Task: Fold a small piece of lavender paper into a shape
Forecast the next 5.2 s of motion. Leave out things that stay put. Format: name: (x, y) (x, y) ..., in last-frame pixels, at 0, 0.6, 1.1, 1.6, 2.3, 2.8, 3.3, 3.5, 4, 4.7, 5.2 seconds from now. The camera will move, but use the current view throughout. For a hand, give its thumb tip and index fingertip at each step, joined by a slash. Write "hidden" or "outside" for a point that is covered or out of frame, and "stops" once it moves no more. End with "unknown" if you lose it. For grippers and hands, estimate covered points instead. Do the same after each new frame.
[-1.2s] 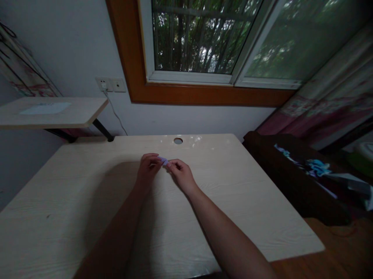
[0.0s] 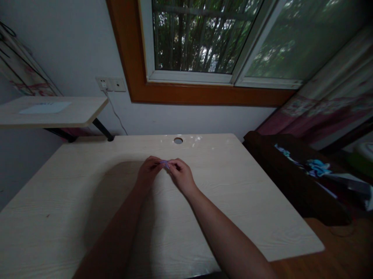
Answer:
left hand: (164, 164)/(164, 164) (163, 162)/(163, 164) (161, 162)/(161, 163) (162, 162)/(160, 156) (163, 164)/(163, 163) (161, 163)/(159, 165) (162, 164)/(162, 163) (161, 163)/(161, 160) (159, 161)/(161, 160) (164, 163)/(164, 163) (166, 165)/(166, 167)

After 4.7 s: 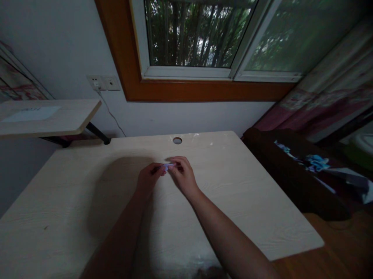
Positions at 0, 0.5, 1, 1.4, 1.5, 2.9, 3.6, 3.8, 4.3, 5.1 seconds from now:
left hand: (164, 168)/(164, 167) (167, 170)/(166, 171) (168, 173)/(167, 175) (165, 170)/(165, 173) (165, 170)/(165, 173) (164, 167)/(165, 173) (165, 168)/(165, 174) (165, 168)/(164, 173) (165, 169)/(164, 174) (166, 171)/(167, 170)
right hand: (171, 167)/(170, 161) (170, 169)/(172, 161) (173, 167)/(178, 159) (170, 169)/(173, 162) (170, 169)/(173, 162) (170, 170)/(172, 164) (170, 170)/(172, 164) (170, 171)/(171, 164) (169, 172)/(167, 169) (170, 170)/(169, 169)

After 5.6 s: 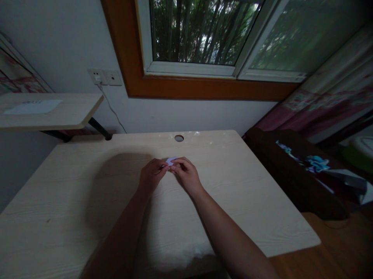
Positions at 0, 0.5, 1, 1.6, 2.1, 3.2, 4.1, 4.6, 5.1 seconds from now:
right hand: (172, 167)/(172, 163) (174, 166)/(176, 157) (175, 166)/(177, 156) (175, 166)/(177, 157) (175, 166)/(175, 159) (174, 166)/(171, 166) (173, 165)/(172, 168) (174, 166)/(170, 167) (173, 167)/(172, 164)

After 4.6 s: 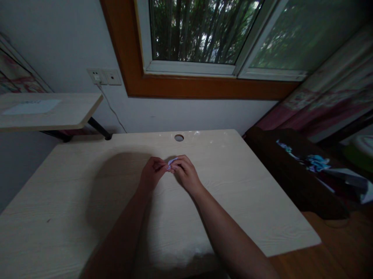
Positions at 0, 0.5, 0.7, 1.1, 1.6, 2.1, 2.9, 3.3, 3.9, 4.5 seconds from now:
left hand: (168, 167)/(162, 163) (169, 167)/(164, 162) (169, 167)/(164, 162) (170, 167)/(164, 163) (170, 168)/(166, 160) (171, 168)/(167, 162) (170, 168)/(167, 162) (171, 168)/(167, 162) (169, 168)/(170, 167) (169, 169)/(170, 168)

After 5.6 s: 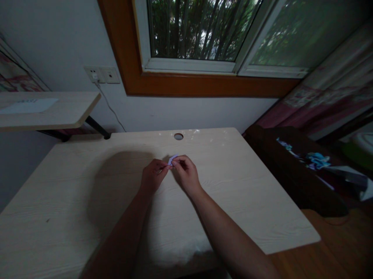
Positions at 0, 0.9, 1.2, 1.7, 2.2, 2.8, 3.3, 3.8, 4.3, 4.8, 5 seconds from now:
left hand: (170, 168)/(166, 166) (169, 166)/(164, 162) (171, 168)/(166, 163) (170, 167)/(166, 163) (170, 167)/(166, 162) (170, 167)/(166, 160) (169, 167)/(166, 161) (170, 168)/(167, 161) (170, 168)/(165, 159) stops
right hand: (174, 163)/(173, 161) (172, 164)/(174, 160) (172, 164)/(174, 160) (173, 164)/(176, 159) (172, 165)/(176, 159) (174, 163)/(178, 157) (172, 165)/(175, 161) (172, 164)/(176, 159) (172, 165)/(176, 155) (175, 162)/(181, 154) (174, 162)/(180, 154)

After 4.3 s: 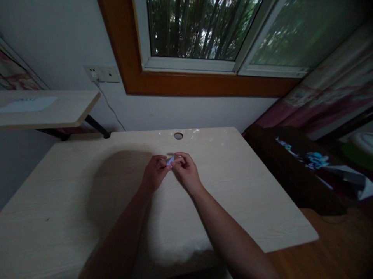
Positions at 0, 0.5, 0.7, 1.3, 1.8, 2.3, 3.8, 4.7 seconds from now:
left hand: (170, 167)/(165, 158) (170, 166)/(164, 158) (170, 165)/(163, 157) (170, 166)/(165, 157) (170, 166)/(168, 162) (169, 166)/(169, 169) stops
right hand: (172, 164)/(175, 155) (175, 161)/(180, 153) (174, 161)/(180, 153) (176, 161)/(182, 154) (177, 159)/(183, 153) (172, 164)/(177, 154) stops

